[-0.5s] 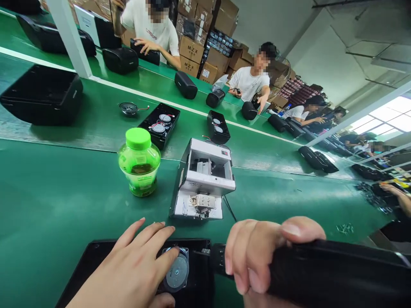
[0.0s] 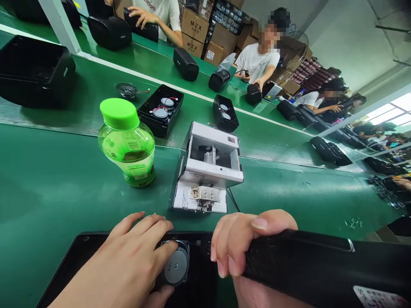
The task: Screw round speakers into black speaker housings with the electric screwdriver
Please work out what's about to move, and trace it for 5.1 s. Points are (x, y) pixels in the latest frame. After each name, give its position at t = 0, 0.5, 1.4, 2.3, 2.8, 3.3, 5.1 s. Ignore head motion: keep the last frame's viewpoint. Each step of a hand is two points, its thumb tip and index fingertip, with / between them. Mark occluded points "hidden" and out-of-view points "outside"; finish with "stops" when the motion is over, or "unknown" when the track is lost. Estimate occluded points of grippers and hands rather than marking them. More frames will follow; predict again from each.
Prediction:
black electric screwdriver: (315, 269) (311, 287) hidden hidden outside hidden hidden
left hand: (172, 272)/(173, 254) (166, 266)/(173, 258) (163, 272)/(175, 255) (168, 272)/(177, 253) (161, 270)/(177, 254) (171, 274)/(177, 254) (156, 299)/(161, 296)
right hand: (264, 227)/(255, 234) (256, 245)/(234, 246) unknown

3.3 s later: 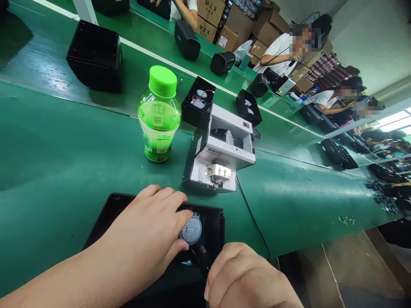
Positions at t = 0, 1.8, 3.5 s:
left hand: (182, 238)/(188, 222) (172, 252)/(174, 252) (131, 242)/(148, 209)

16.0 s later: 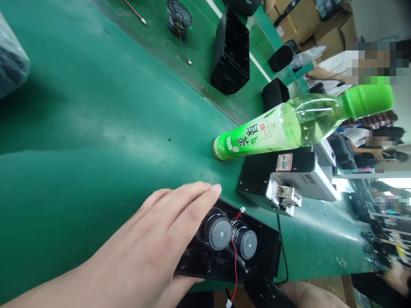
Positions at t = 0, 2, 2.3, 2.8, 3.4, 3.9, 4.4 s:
left hand: (193, 248)/(221, 190) (203, 238)/(201, 254) unknown

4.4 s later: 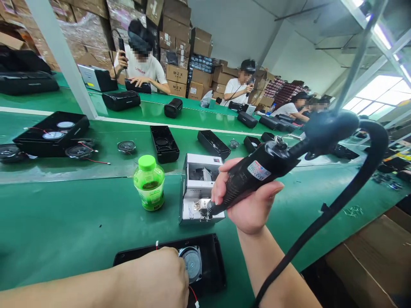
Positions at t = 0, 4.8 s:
left hand: (169, 305)/(165, 303) (156, 302)/(173, 294)

